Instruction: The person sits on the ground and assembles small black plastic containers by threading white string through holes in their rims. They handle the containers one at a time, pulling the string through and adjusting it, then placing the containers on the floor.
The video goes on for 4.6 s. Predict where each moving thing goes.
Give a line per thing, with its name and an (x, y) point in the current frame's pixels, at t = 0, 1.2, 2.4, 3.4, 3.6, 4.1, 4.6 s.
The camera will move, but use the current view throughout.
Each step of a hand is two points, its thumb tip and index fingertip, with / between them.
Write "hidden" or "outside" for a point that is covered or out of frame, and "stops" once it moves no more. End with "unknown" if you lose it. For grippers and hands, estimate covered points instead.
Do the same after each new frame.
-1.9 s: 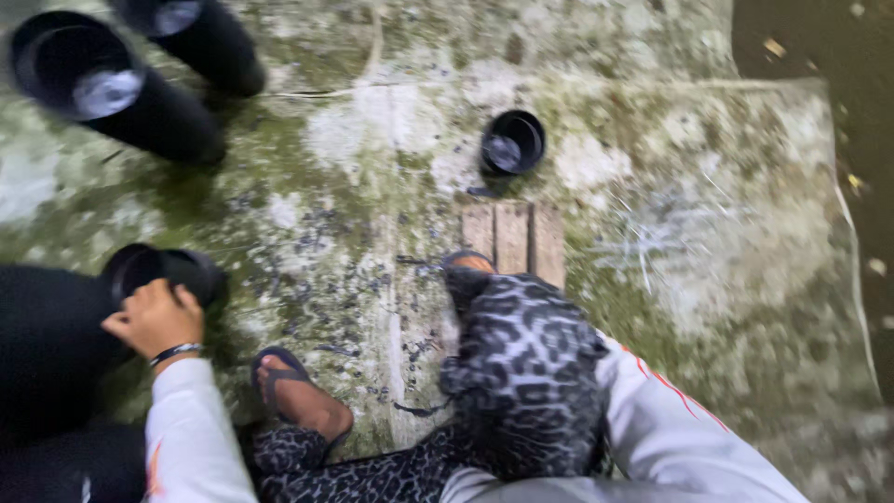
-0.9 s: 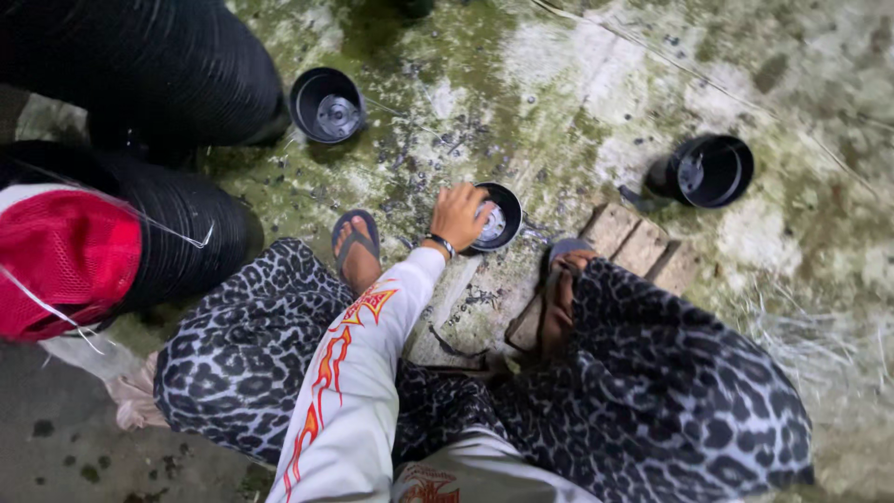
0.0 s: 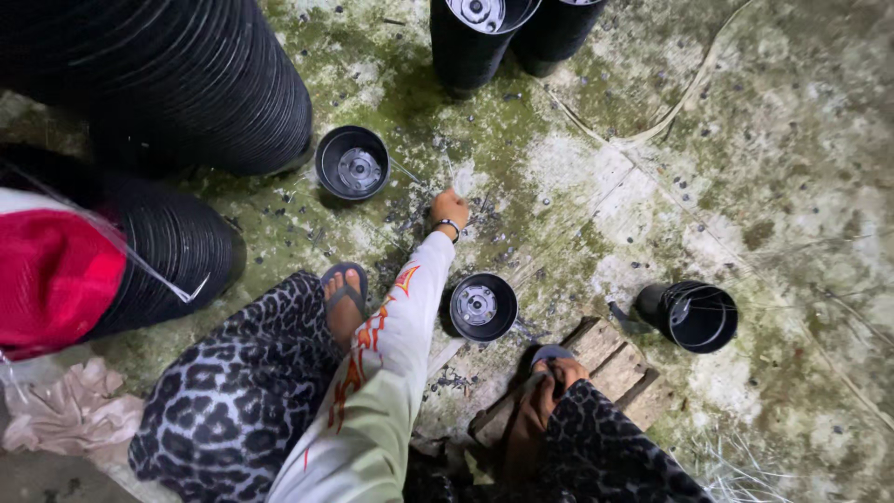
thin white wire string hanger: (441, 170) (585, 304) (503, 203) (504, 261) (525, 285) (565, 317) (477, 346)
left hand: (467, 194)/(461, 198) (592, 296)/(595, 291) (503, 200)/(510, 199) (491, 244)/(499, 241) (511, 274)/(521, 274) (566, 303)/(548, 314) (478, 323)/(451, 333)
right hand: (555, 360)/(557, 350) (586, 313)/(572, 318) (569, 337)/(564, 337) (625, 351)/(610, 362) (643, 355)/(630, 366) (661, 361)/(658, 373) (595, 369)/(602, 383)

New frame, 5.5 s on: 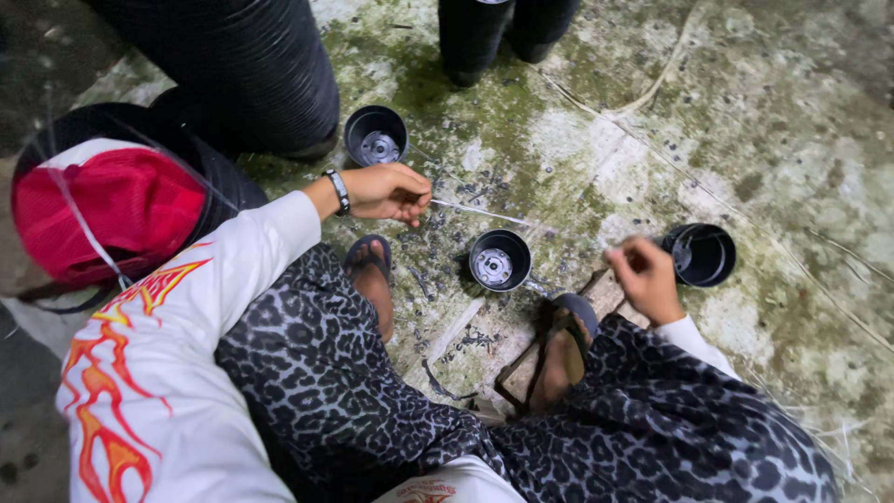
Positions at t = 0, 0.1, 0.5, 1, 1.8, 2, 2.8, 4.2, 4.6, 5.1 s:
thin white wire string hanger: (482, 212) (528, 215) (638, 184) (632, 161) (492, 150) (467, 102) (481, 89) (466, 161) stops
left hand: (429, 192)/(421, 209) (437, 203)/(431, 221) (505, 214)/(509, 217) (619, 180)/(621, 168) (488, 185)/(489, 177) (470, 155)/(476, 148) (475, 156)/(473, 148) (468, 168)/(468, 157) (463, 177)/(472, 162) (462, 184)/(470, 165)
right hand: (609, 251)/(616, 259) (637, 229)/(637, 231) (749, 167)/(755, 180) (675, 115)/(695, 127) (504, 179)/(500, 168) (487, 186)/(482, 175) (475, 179)/(474, 174) (470, 188)/(465, 184) (472, 187)/(468, 186) (481, 172)/(480, 169)

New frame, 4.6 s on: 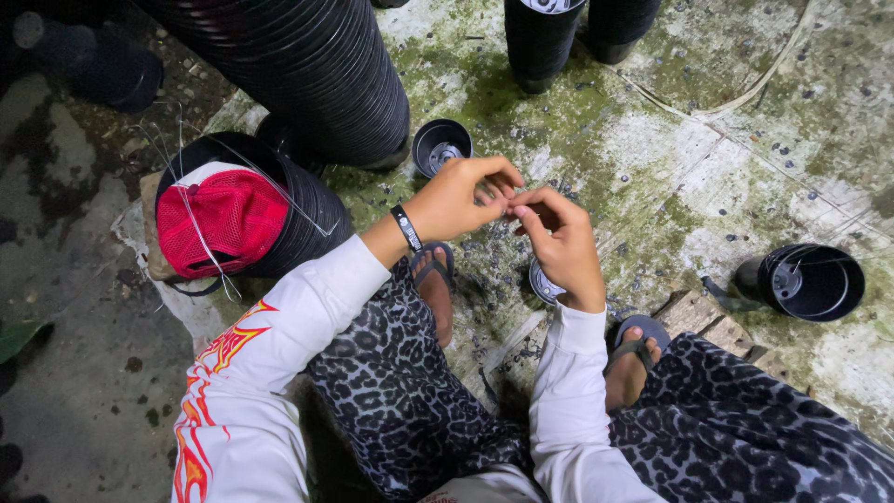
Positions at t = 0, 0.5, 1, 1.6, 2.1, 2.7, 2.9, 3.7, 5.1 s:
thin white wire string hanger: (513, 189) (518, 185) (516, 180) (558, 103) (552, 88) (562, 99) (560, 102) (518, 93) (527, 97)
left hand: (508, 201)/(517, 184) (509, 206)/(517, 187) (505, 194)/(505, 184) (486, 169)/(488, 160) (501, 173)/(507, 164) (501, 175)/(510, 163) (496, 169)/(508, 149) (497, 180)/(524, 121) (495, 173)/(523, 113)
right hand: (518, 209)/(514, 208) (527, 195)/(526, 191) (526, 190)/(526, 188) (554, 184)/(551, 182) (506, 206)/(509, 200) (513, 198)/(514, 197) (516, 193)/(519, 195) (515, 203)/(510, 201) (522, 197)/(520, 198)

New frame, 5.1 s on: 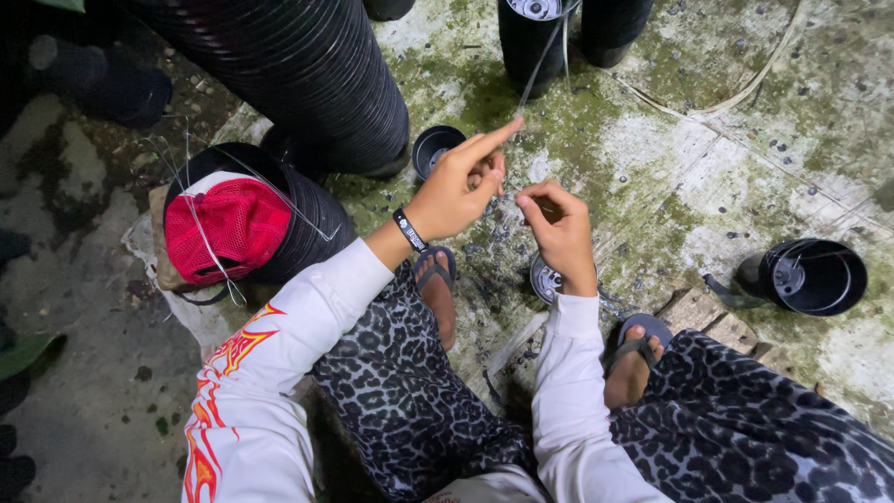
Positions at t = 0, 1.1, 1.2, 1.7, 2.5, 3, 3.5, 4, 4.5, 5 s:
thin white wire string hanger: (524, 101) (529, 96) (534, 96) (521, 97) (557, 119) (558, 119) (558, 117) (556, 113) stops
left hand: (494, 176)/(520, 116) (498, 179)/(524, 120) (499, 180)/(527, 127) (498, 172)/(523, 124) (502, 187)/(538, 143) (501, 185)/(537, 142) (503, 183)/(539, 145) (512, 184)/(541, 141) stops
right hand: (522, 200)/(520, 200) (524, 204)/(523, 200) (524, 203)/(523, 201) (544, 193)/(544, 192) (518, 211)/(511, 210) (518, 208)/(514, 209) (524, 205)/(519, 208) (519, 207)/(514, 205) (531, 207)/(524, 200) (525, 214)/(520, 214)

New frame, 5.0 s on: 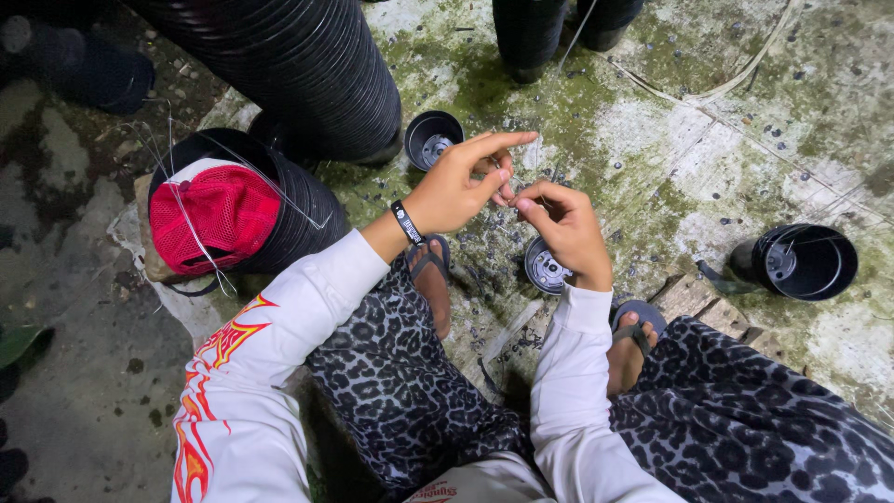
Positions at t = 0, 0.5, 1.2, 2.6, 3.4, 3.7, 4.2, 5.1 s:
thin white wire string hanger: (545, 101) (548, 102) (546, 94) (693, 126) (701, 166) (656, 143) (672, 151) (585, 147)
left hand: (505, 177)/(536, 135) (510, 173)/(527, 153) (507, 182)/(528, 156) (526, 199)/(526, 196) (513, 181)/(509, 176) (510, 180)/(510, 177) (527, 191)/(514, 166) (513, 199)/(519, 182)
right hand: (520, 205)/(515, 205) (520, 200)/(517, 201) (520, 201)/(515, 200) (569, 173)/(561, 180) (553, 177)/(543, 180) (538, 181)/(533, 187) (565, 170)/(556, 172) (560, 182)/(555, 196)

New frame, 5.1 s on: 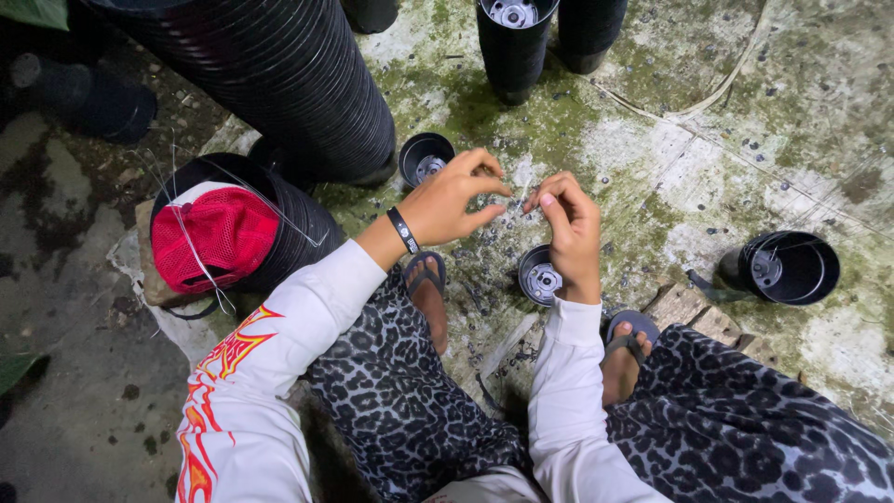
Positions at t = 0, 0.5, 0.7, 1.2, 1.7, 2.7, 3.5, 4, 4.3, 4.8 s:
thin white wire string hanger: (566, 161) (501, 129) (476, 129) (455, 130) (476, 109) (519, 203) (522, 189) (520, 185) (510, 193) (506, 172)
left hand: (500, 212)/(505, 196) (487, 166)/(507, 155) (492, 171)/(508, 160) (471, 156)/(477, 155) (465, 165)/(465, 162) (517, 220)/(515, 209) (505, 189)/(522, 184) (503, 189)/(515, 183) (497, 185)/(496, 176) (500, 183)/(509, 175)
right hand: (544, 195)/(540, 208) (517, 231)/(522, 239) (508, 238)/(516, 246) (525, 203)/(513, 200) (587, 178)/(574, 180) (525, 197)/(526, 200) (517, 212)/(513, 217) (568, 191)/(529, 208) (526, 207)/(519, 209) (510, 211)/(511, 208)

